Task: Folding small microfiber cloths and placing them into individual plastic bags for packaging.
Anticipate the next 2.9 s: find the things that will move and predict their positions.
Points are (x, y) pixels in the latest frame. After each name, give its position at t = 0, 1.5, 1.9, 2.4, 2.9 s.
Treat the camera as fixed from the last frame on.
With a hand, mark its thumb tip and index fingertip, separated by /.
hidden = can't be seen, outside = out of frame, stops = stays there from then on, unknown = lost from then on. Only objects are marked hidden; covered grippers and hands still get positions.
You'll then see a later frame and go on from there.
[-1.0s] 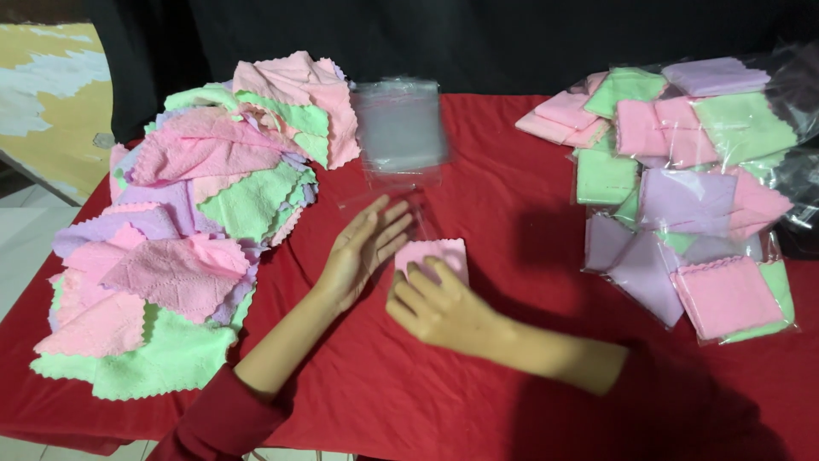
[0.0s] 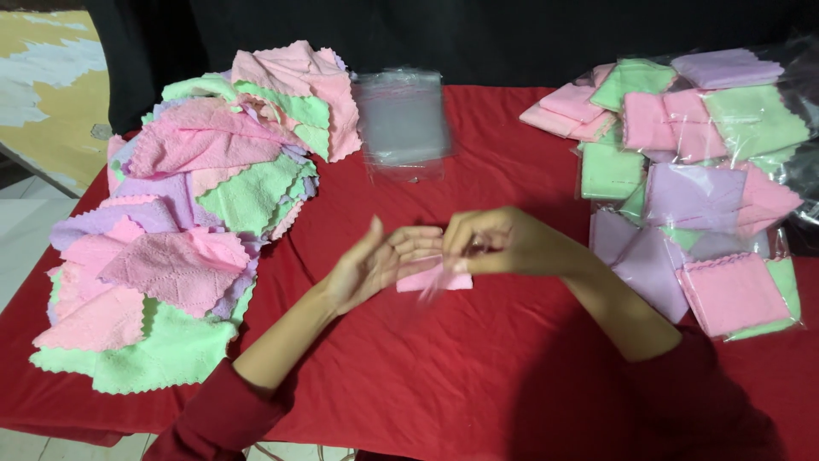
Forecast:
folded pink cloth: (433, 271) (485, 214) (482, 191) (457, 229) (476, 240)
clear plastic bag: (438, 266) (441, 290) (444, 282) (439, 293) (449, 295)
left hand: (373, 216)/(439, 229) (444, 269)/(460, 273) (442, 265)/(457, 266) (442, 264)/(460, 252) (430, 251)/(455, 250)
right hand: (453, 273)/(448, 264) (488, 208)/(496, 168) (485, 191)/(505, 126) (463, 231)/(469, 170) (476, 244)/(471, 180)

